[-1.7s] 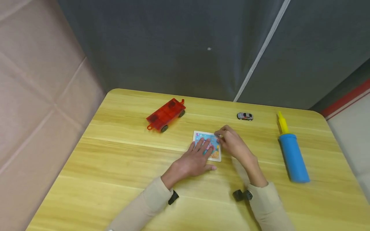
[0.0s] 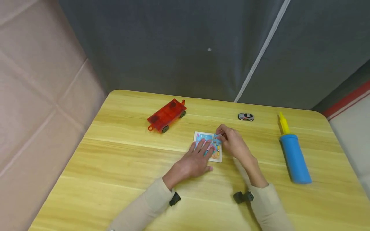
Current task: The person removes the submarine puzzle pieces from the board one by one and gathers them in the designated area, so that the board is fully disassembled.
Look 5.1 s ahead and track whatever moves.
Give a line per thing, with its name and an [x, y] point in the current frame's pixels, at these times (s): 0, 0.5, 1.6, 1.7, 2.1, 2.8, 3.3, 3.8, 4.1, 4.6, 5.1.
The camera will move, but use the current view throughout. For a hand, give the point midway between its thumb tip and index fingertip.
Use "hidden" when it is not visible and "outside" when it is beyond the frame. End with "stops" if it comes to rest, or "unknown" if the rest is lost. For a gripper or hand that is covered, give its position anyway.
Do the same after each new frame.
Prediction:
light blue corner puzzle piece: [217, 139] [234, 141] [260, 142] stops
blue edge puzzle piece with dark spot: [208, 137] [208, 137] [208, 137] [208, 137] [208, 137] [208, 137] [208, 137] [207, 137] [207, 138] [219, 137] [240, 140]
right hand: [218, 136] [235, 138] [265, 139] [264, 140] [264, 141] [215, 140] [214, 141] [213, 137] [211, 137] [223, 135] [244, 139]

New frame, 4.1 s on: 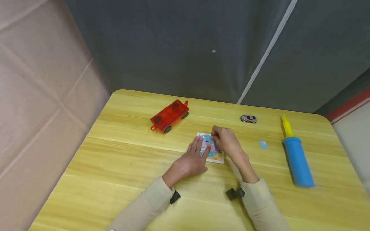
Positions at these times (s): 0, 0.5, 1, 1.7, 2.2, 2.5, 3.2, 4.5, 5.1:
blue edge puzzle piece with dark spot: [210, 139] [221, 139] [243, 141] [249, 141] [246, 141] [250, 141] stops
blue corner puzzle piece with pink marks: [202, 137] [202, 137] [202, 137] [202, 137] [202, 137] [202, 137] [202, 138] [231, 139] [237, 138]
right hand: [213, 138] [226, 137] [247, 141] [255, 140] [246, 138] [213, 136] [206, 137] [234, 136] [239, 136]

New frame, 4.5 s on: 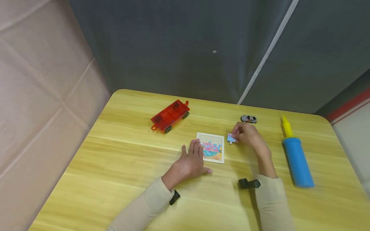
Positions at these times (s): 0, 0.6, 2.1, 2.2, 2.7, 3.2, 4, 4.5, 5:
pink and blue edge puzzle piece with dark dot: [219, 149] [219, 149] [219, 148] [219, 148] [219, 149] [231, 150] [264, 154] stops
left hand: [207, 159] [206, 158] [216, 164] [216, 164] [215, 164] [215, 164] [215, 163] stops
right hand: [234, 136] [239, 136] [221, 150] [220, 150] [222, 147] [236, 149] [270, 154] [272, 155] [249, 147]

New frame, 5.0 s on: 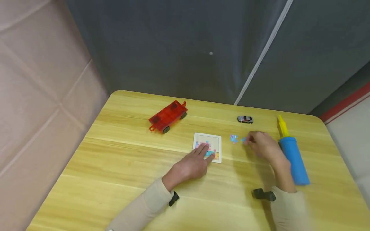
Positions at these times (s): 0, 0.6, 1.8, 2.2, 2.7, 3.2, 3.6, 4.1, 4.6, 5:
pink center puzzle piece: [208, 146] hidden [206, 146] [206, 147] [240, 147] [251, 152] stops
right hand: [245, 146] [208, 146] [206, 146] [205, 144] [241, 144] [253, 149] [251, 149] [252, 150] [229, 143] [205, 146]

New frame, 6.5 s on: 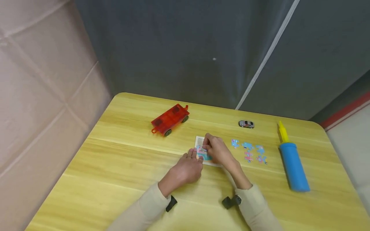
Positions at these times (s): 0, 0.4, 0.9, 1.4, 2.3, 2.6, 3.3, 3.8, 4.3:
pink and lilac edge puzzle piece: [201, 150] [202, 149] [220, 151] [234, 154] [237, 153] stops
right hand: [204, 147] [204, 147] [222, 148] [238, 152] [241, 151] [239, 153] [214, 160] [215, 159] [217, 155]

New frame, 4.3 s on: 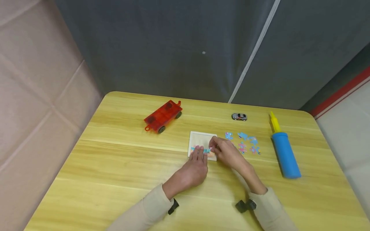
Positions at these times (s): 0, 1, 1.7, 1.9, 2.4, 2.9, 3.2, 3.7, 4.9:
orange and teal corner puzzle piece: [211, 153] [236, 158] [260, 165] stops
left hand: [206, 162] [206, 162] [206, 162] [206, 162] [206, 162] [206, 162] [206, 162] [198, 160] [196, 165]
right hand: [211, 149] [237, 154] [258, 161] [261, 159] [264, 158] [238, 150] [208, 156] [206, 155] [203, 154]

